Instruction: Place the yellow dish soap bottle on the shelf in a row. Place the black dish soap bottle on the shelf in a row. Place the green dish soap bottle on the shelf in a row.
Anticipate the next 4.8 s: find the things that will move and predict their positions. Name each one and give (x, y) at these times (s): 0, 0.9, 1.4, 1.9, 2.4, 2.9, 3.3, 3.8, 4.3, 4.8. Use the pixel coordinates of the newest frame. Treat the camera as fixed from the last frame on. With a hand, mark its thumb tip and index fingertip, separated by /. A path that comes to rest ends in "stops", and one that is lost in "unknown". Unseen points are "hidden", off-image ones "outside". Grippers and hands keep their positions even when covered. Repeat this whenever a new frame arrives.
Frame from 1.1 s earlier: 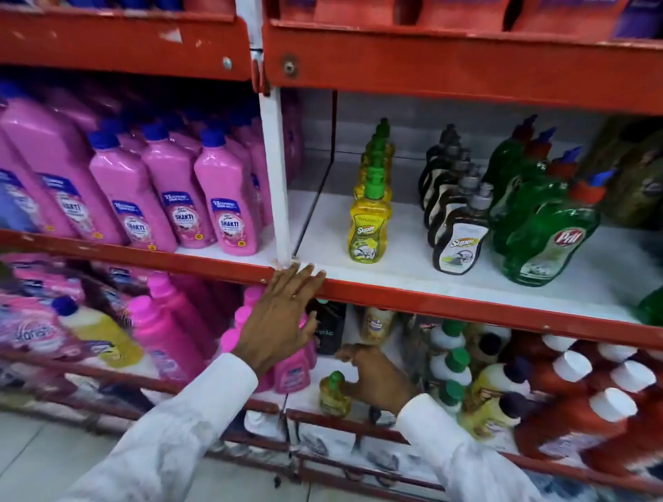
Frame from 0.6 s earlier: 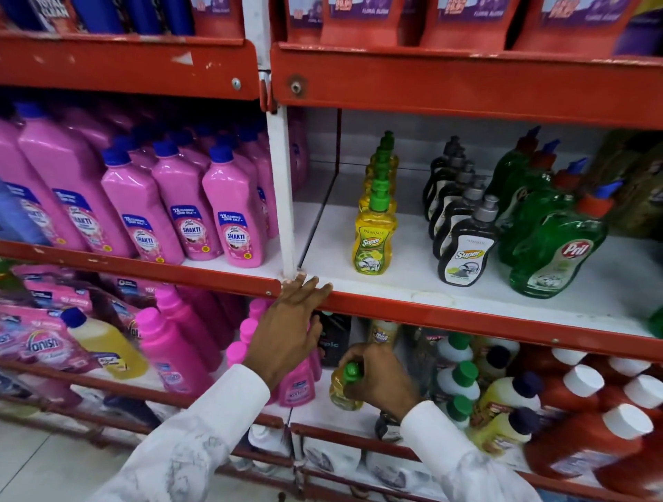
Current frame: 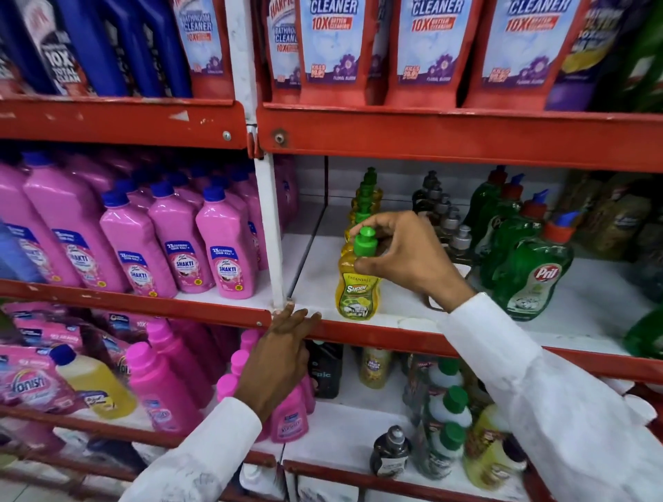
black dish soap bottle: (390, 454) (390, 454) (388, 454) (470, 333) (458, 298) stops
green Pril dish soap bottle: (647, 335) (647, 335) (647, 335) (647, 335) (647, 335) (647, 335) (647, 335) outside (588, 299) (567, 299)
left hand: (299, 346)/(318, 311) (337, 360)/(332, 319) (348, 370)/(345, 318) (381, 375)/(371, 324) (411, 376)/(404, 328) (447, 378)/(439, 335) (456, 376)/(441, 336) (454, 376)/(442, 335) (443, 376)/(439, 332) (518, 348)/(516, 320)
right hand: (354, 267)/(353, 238) (396, 371)/(389, 359) (395, 449)/(385, 435) (476, 332)/(480, 288) (463, 281)/(463, 252) (515, 309)/(525, 280) (632, 334)/outside (621, 304)/outside (518, 296)/(575, 296) (560, 336)/(568, 306)

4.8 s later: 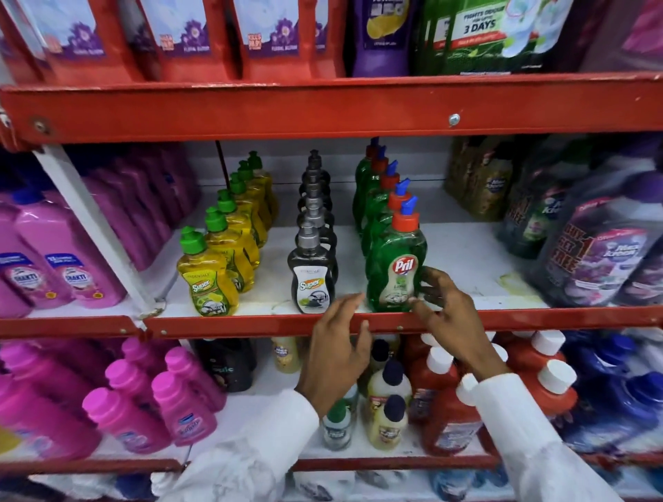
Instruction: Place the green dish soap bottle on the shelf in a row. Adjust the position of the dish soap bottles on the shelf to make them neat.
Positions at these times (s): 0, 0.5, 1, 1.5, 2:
left hand: (364, 319)/(365, 291) (378, 300)/(374, 279) (298, 292)/(285, 270) (311, 302)/(305, 276) (191, 302)/(178, 276)
right hand: (410, 300)/(421, 271) (409, 302)/(416, 276) (330, 301)/(336, 273) (327, 299)/(333, 277) (221, 308)/(229, 276)

